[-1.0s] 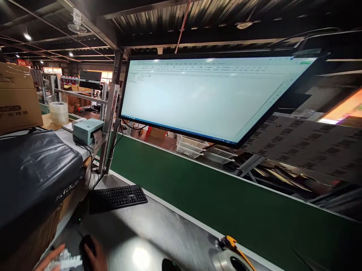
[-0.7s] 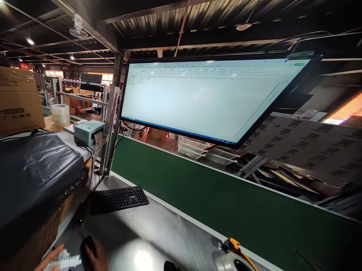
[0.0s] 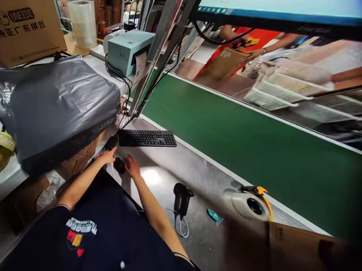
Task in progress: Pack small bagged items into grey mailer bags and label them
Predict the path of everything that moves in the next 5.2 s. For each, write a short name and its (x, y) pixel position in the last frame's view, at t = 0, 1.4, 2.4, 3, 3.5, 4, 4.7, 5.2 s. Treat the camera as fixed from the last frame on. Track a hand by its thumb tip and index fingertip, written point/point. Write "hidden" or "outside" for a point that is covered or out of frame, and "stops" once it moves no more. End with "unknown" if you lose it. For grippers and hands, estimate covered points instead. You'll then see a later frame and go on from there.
small item in clear plastic bag: hidden hidden (147, 139) (211, 95) (272, 51) (203, 91) (214, 88) (227, 85)
black keyboard: (147, 139) (148, 137) (161, 132) (161, 132) (161, 132) (161, 132) (161, 132) (166, 139)
left hand: (119, 156)/(116, 147) (121, 147)/(122, 141) (132, 140)/(132, 133) (167, 121)/(160, 113) (178, 122)/(177, 109) (161, 118)/(156, 109) (170, 117)/(167, 109) (173, 120)/(170, 112)
right hand: (125, 163)/(124, 159) (147, 146)/(145, 143) (149, 140)/(147, 140) (183, 120)/(182, 121) (195, 120)/(196, 122) (176, 148)/(175, 145) (172, 143)/(173, 143) (173, 156)/(176, 157)

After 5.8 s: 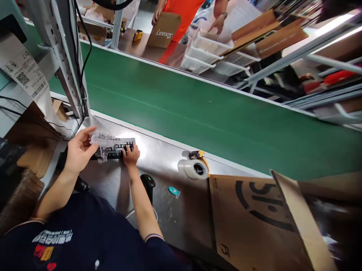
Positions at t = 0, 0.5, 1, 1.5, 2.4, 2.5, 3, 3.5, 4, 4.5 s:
small item in clear plastic bag: (105, 143) (105, 140) (98, 141) (99, 143) stops
right hand: (124, 149)/(126, 146) (131, 149)/(134, 145) (131, 153)/(132, 149) (126, 158)/(128, 153) (125, 152)/(128, 149) (126, 150)/(128, 147) (130, 157)/(133, 154) (125, 158)/(126, 154) (130, 152)/(136, 148) (131, 159)/(134, 154)

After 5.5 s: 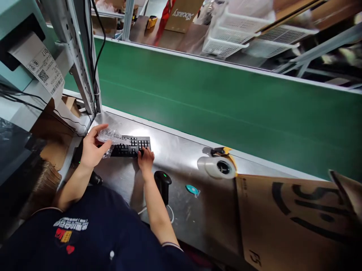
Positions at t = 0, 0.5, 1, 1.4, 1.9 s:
right hand: (140, 152)/(141, 148) (147, 155)/(149, 151) (144, 151)/(146, 147) (142, 148)/(146, 144) (144, 152)/(147, 149)

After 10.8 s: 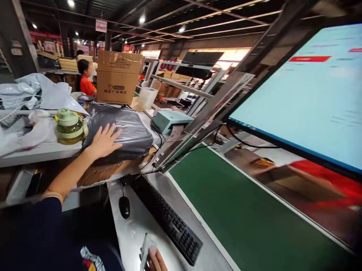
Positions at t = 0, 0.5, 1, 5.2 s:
grey plastic mailer bag: (120, 128) (122, 131) (139, 137) outside
left hand: (120, 147)/(122, 133) (115, 150)/(121, 141) (181, 160)/(165, 158) (200, 245)/(206, 254)

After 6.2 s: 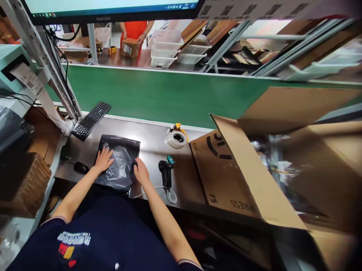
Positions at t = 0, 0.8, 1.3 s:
grey plastic mailer bag: (118, 163) (124, 148) (127, 155)
left hand: (112, 160)/(112, 152) (104, 159)/(102, 159) (111, 158)/(112, 151)
right hand: (134, 168)/(133, 160) (134, 175)/(139, 171) (141, 181)/(146, 179)

